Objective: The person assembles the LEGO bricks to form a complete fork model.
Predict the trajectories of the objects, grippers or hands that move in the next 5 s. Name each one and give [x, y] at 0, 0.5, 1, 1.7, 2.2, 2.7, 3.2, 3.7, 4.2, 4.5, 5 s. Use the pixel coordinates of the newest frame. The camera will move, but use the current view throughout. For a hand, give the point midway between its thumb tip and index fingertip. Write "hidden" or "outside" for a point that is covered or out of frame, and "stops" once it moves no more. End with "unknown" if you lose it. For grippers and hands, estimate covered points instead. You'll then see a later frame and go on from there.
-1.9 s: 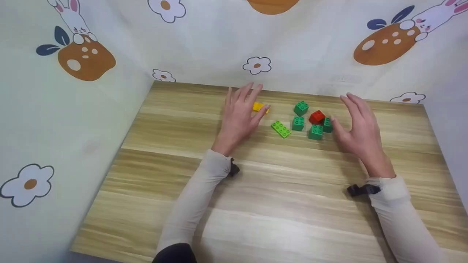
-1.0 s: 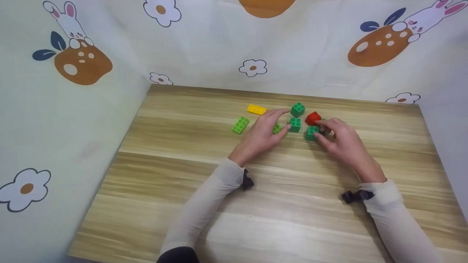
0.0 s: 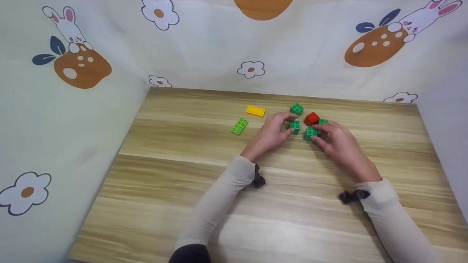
dark green square brick: [294, 127] [294, 127] [287, 135] [283, 148] [282, 151] [283, 155] stops
dark green square brick: [310, 134] [310, 134] [310, 134] [303, 134] [292, 141] [286, 149] stops
left hand: [293, 126] [293, 126] [285, 134] [280, 149] [279, 150] stops
right hand: [309, 135] [309, 136] [309, 136] [301, 137] [291, 144] [283, 153] stops

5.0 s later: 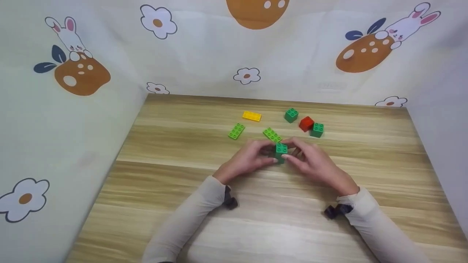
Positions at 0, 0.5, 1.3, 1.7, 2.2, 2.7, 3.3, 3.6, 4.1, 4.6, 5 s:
dark green square brick: [280, 159] [280, 158] [280, 158] [280, 158] [280, 158] [280, 158] [280, 158] [280, 158] [280, 157] [278, 130] [275, 122]
dark green square brick: [282, 150] [281, 150] [282, 150] [281, 150] [282, 150] [281, 150] [282, 150] [281, 150] [281, 148] [283, 122] [278, 114]
left hand: [276, 156] [276, 156] [276, 157] [276, 157] [276, 157] [276, 158] [276, 158] [275, 158] [271, 153] [243, 138] [234, 136]
right hand: [279, 153] [279, 153] [279, 154] [279, 154] [279, 154] [279, 154] [280, 157] [280, 158] [280, 154] [279, 128] [275, 118]

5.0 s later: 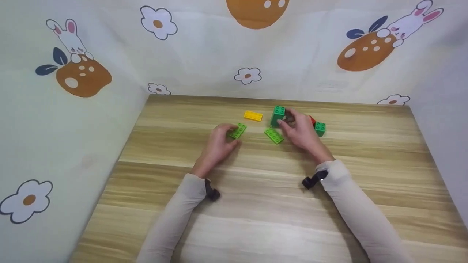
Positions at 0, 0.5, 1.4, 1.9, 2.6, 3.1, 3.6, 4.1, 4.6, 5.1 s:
lime green flat plate: [238, 131] [238, 131] [241, 132] [253, 139] [264, 153] stops
lime green flat plate: [273, 136] [273, 136] [274, 135] [280, 141] [285, 154] stops
left hand: [236, 136] [234, 136] [237, 137] [246, 145] [255, 157] stops
right hand: [277, 118] [275, 119] [274, 141] [282, 146] [287, 159] [286, 159] [286, 159] [285, 158] [302, 138] [317, 127]

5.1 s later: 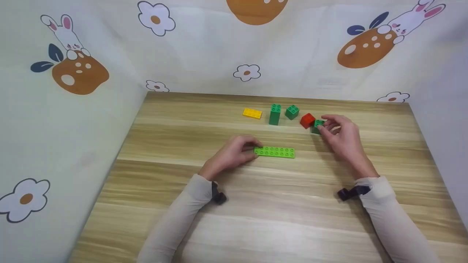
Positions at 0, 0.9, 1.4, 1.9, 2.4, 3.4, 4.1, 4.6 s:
dark green square brick: [317, 126] [318, 126] [317, 127] [309, 128] [299, 136] [291, 148] stops
right hand: [317, 125] [317, 128] [315, 128] [308, 129] [298, 137] [291, 150] stops

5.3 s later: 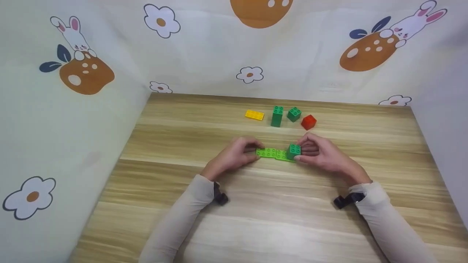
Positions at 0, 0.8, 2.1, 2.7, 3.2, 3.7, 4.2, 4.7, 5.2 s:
right hand: [294, 155] [293, 157] [292, 156] [291, 156] [292, 156] [292, 152] [290, 149] [289, 147] [306, 128]

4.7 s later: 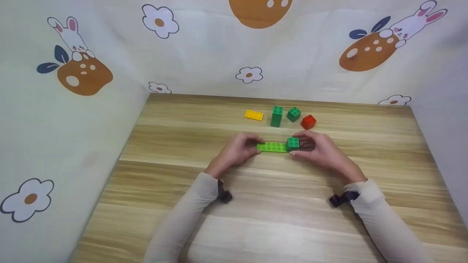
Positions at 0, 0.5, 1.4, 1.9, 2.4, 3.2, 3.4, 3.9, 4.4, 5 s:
red square brick: [308, 122] [308, 122] [308, 122] [308, 122] [308, 122] [301, 122] [300, 122] [296, 122] [292, 125] [288, 128]
right hand: [289, 148] [306, 129] [306, 124] [307, 125] [307, 124] [301, 124] [300, 123] [296, 124] [293, 126] [288, 129]

